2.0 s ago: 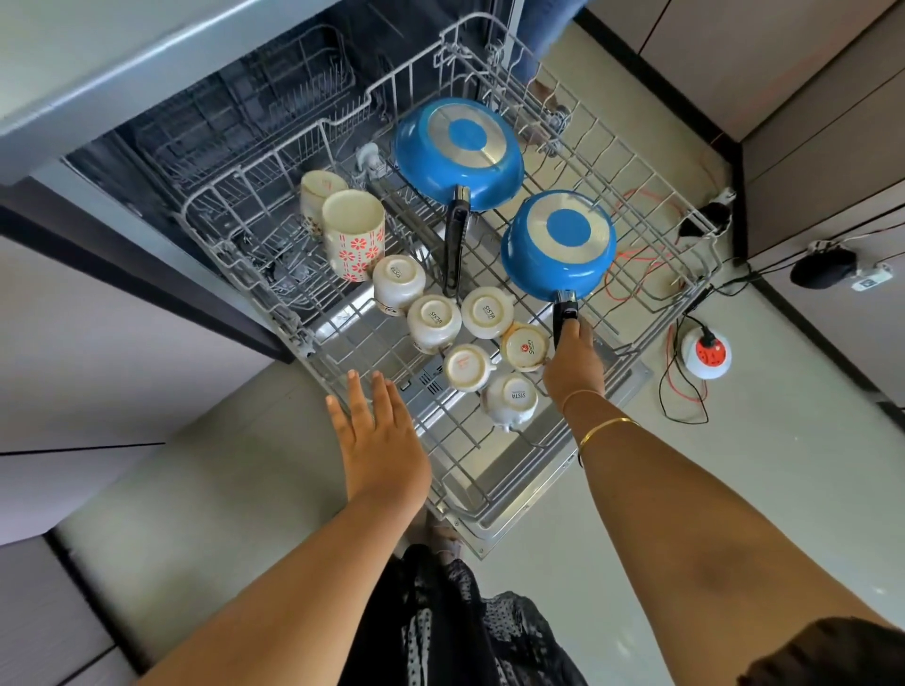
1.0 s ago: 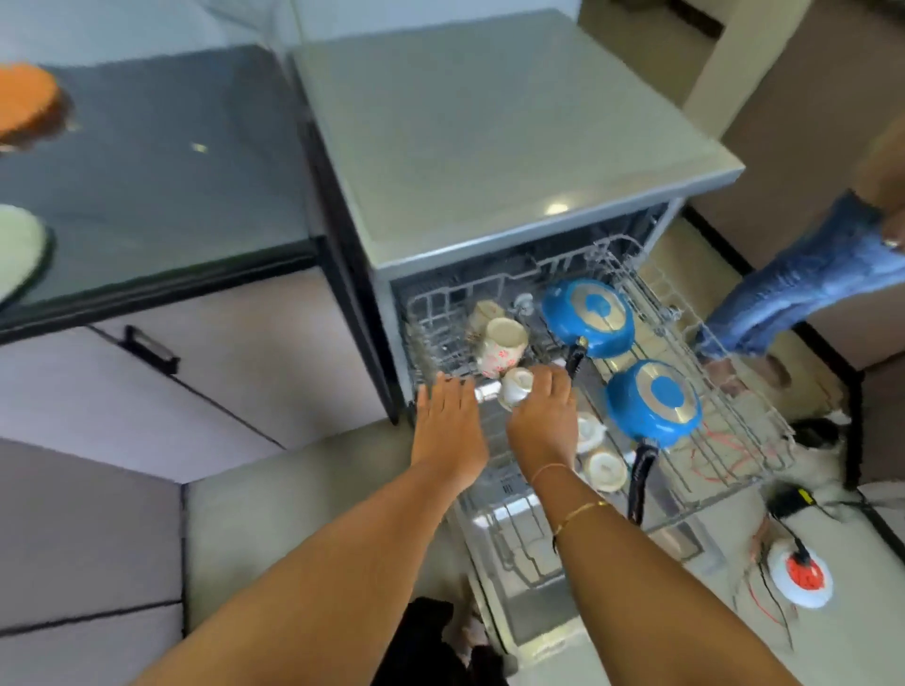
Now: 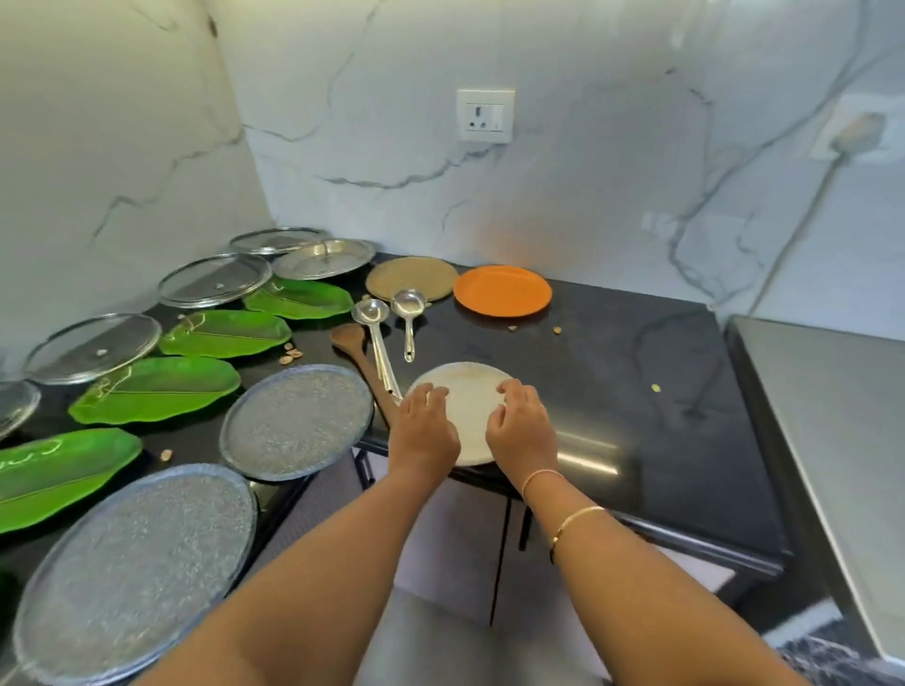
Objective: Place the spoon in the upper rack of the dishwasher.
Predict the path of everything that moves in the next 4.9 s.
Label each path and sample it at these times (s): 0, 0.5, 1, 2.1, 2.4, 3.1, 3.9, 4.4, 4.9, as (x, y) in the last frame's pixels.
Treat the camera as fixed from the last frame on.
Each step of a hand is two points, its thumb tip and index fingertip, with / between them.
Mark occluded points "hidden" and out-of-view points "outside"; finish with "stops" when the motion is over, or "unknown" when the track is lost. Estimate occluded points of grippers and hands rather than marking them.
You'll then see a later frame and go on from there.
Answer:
short steel ladle: (409, 313) (409, 313) (409, 305) outside outside hidden outside outside outside
left hand: (439, 417)/(440, 383) (382, 342)/(378, 329) (384, 326)/(379, 315) outside outside outside outside outside outside
right hand: (502, 406)/(498, 387) (426, 319)/(427, 319) (412, 321)/(422, 313) outside outside unknown

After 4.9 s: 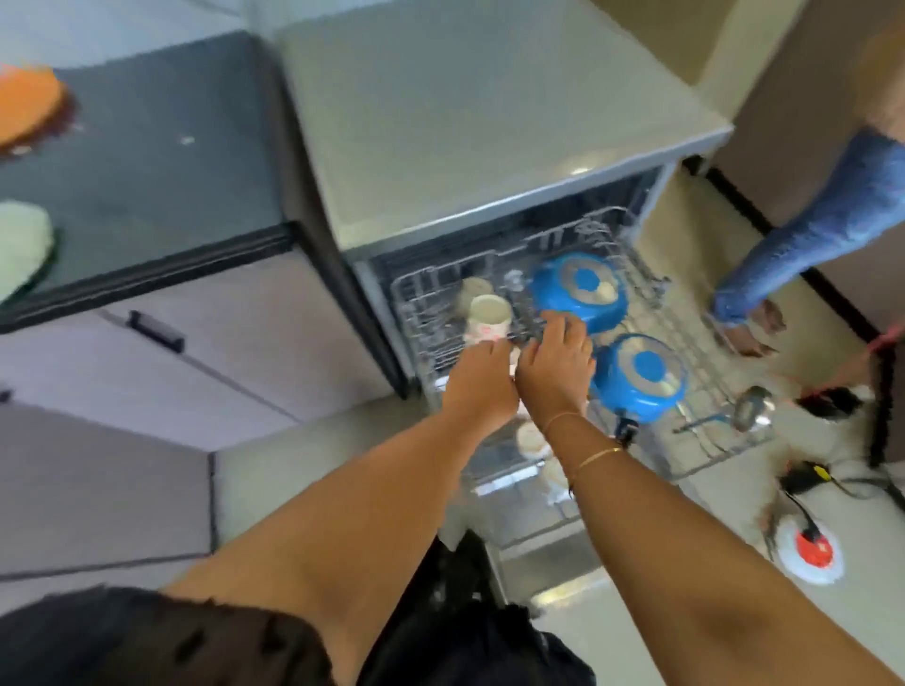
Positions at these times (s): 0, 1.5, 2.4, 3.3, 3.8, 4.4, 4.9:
long steel ladle: hidden outside outside (723, 326) (825, 311) (756, 327) (759, 331)
left hand: (503, 371)/(506, 354) outside outside (566, 421)/(562, 393) (670, 410)/(667, 389) (650, 405)/(648, 396) (645, 414)/(643, 404)
right hand: (536, 346)/(552, 318) outside outside (701, 339)/(701, 338) (804, 319)/(803, 322) (737, 336)/(742, 348) (731, 337)/(745, 338)

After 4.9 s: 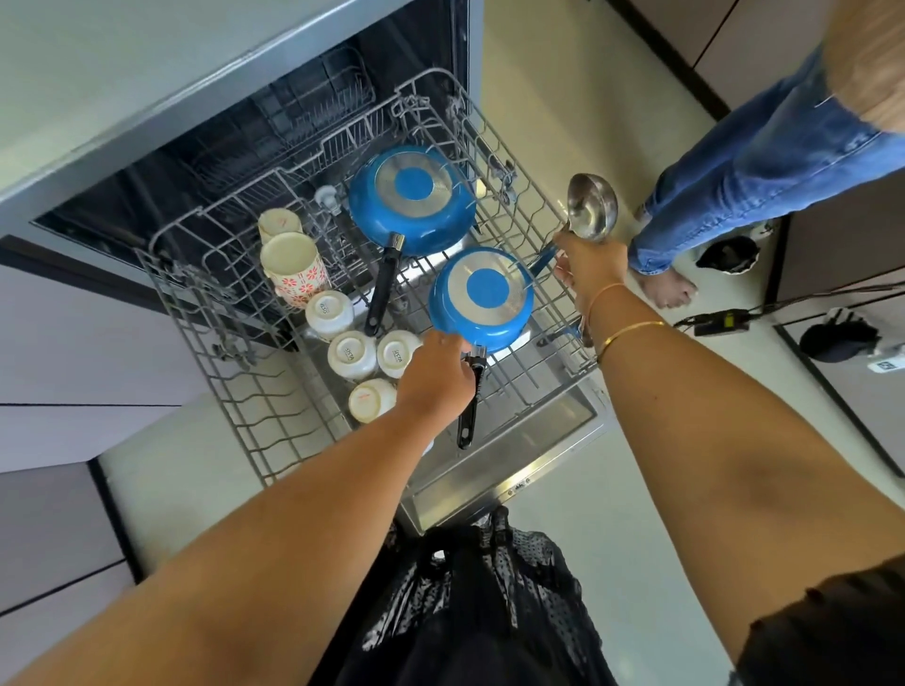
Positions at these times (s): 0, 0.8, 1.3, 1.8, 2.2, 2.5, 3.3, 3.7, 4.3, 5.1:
long steel ladle: (577, 226) (542, 251) stops
wooden spoon: outside outside outside outside outside outside outside outside outside (481, 177)
left hand: (461, 360)/(464, 344) (448, 369)/(452, 354) (391, 353)/(386, 313) outside outside outside outside outside outside (334, 344)/(335, 306)
right hand: (554, 238)/(567, 237) (536, 256)/(543, 254) (475, 268)/(501, 226) outside outside outside outside outside outside (455, 190)/(478, 169)

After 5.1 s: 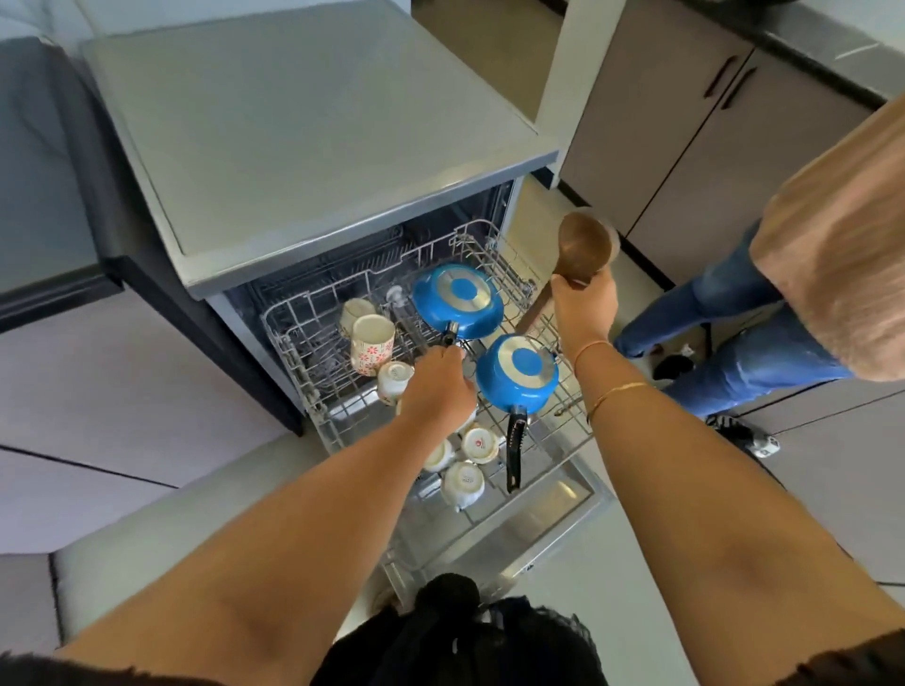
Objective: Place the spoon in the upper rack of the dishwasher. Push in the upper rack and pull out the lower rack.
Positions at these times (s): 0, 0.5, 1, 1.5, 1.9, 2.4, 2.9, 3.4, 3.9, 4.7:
wooden spoon: (566, 274) (570, 257) (536, 292) (529, 298) stops
upper dishwasher wire rack: (438, 382) (438, 382) (438, 382) (438, 382) (438, 382) (438, 382) (446, 368) (431, 354) (392, 298) (344, 231)
left hand: (464, 372)/(459, 350) (492, 347)/(483, 329) (498, 349)/(491, 333) (492, 354)/(481, 337) (486, 369)/(473, 346) (499, 477)/(487, 467) (517, 529)/(491, 486) (507, 510)/(479, 470) (454, 428)/(426, 390) (377, 323)/(355, 283)
right hand: (559, 278)/(567, 269) (572, 256)/(579, 252) (555, 281)/(547, 278) (548, 291)/(545, 283) (531, 313)/(529, 305) (517, 453)/(523, 466) (521, 501)/(511, 468) (507, 478)/(502, 437) (463, 405)/(449, 364) (398, 308)/(368, 269)

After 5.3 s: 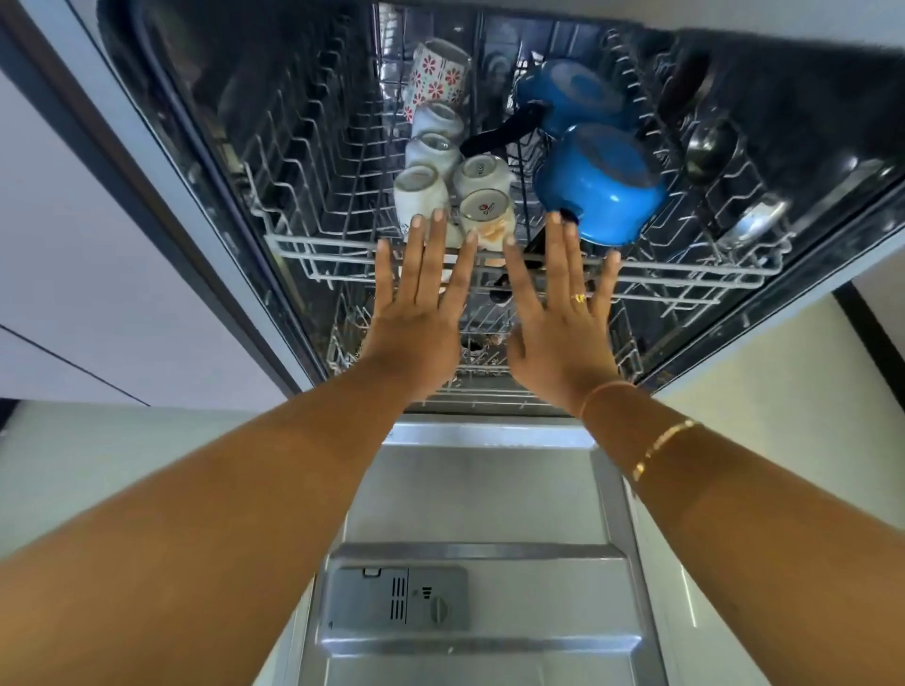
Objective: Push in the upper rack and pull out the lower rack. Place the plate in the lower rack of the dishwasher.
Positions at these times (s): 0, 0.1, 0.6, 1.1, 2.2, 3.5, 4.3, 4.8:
upper dishwasher wire rack: (506, 163) (504, 264) stops
lower dishwasher wire rack: (484, 347) (484, 347) (477, 341) (482, 353) (491, 604) (482, 596) stops
left hand: (440, 324)/(465, 224) (426, 351)/(451, 268) (461, 396)/(475, 342) (481, 456)/(474, 400) outside unknown
right hand: (518, 332)/(510, 230) (528, 361)/(516, 279) (498, 409)/(499, 346) (492, 461)/(500, 404) outside unknown

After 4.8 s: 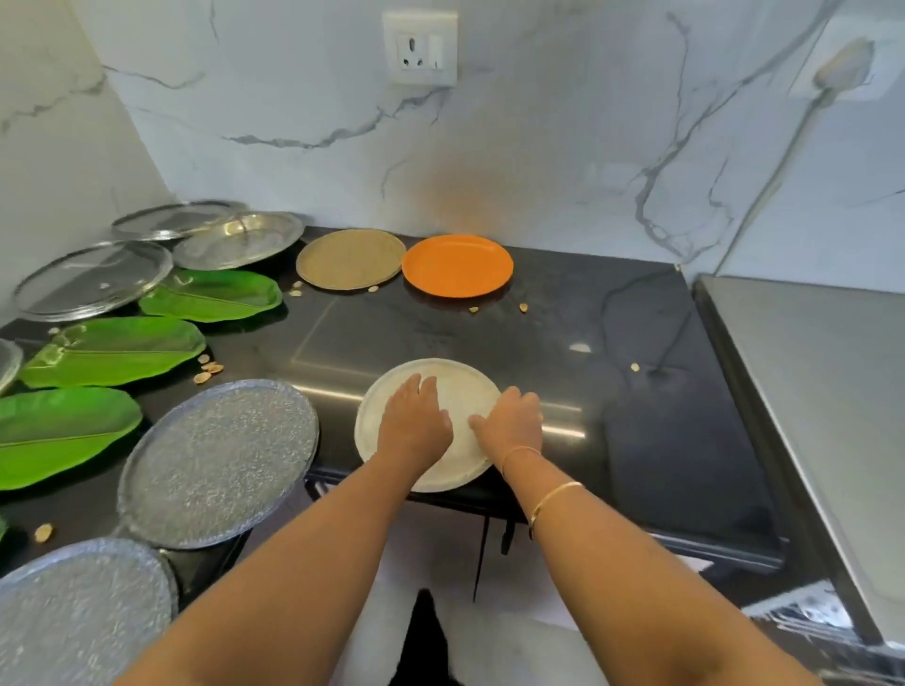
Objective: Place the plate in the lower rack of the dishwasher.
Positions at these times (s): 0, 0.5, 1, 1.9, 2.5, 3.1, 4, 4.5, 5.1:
cream round plate: (436, 421) (551, 443) outside outside outside outside outside outside hidden
left hand: (441, 406)/(426, 370) (546, 438)/(541, 404) outside outside outside outside outside outside/(792, 650) (477, 491)/(465, 444)
right hand: (474, 412)/(505, 400) (617, 441)/(633, 459) outside outside outside outside outside outside/(842, 658) (541, 454)/(531, 421)

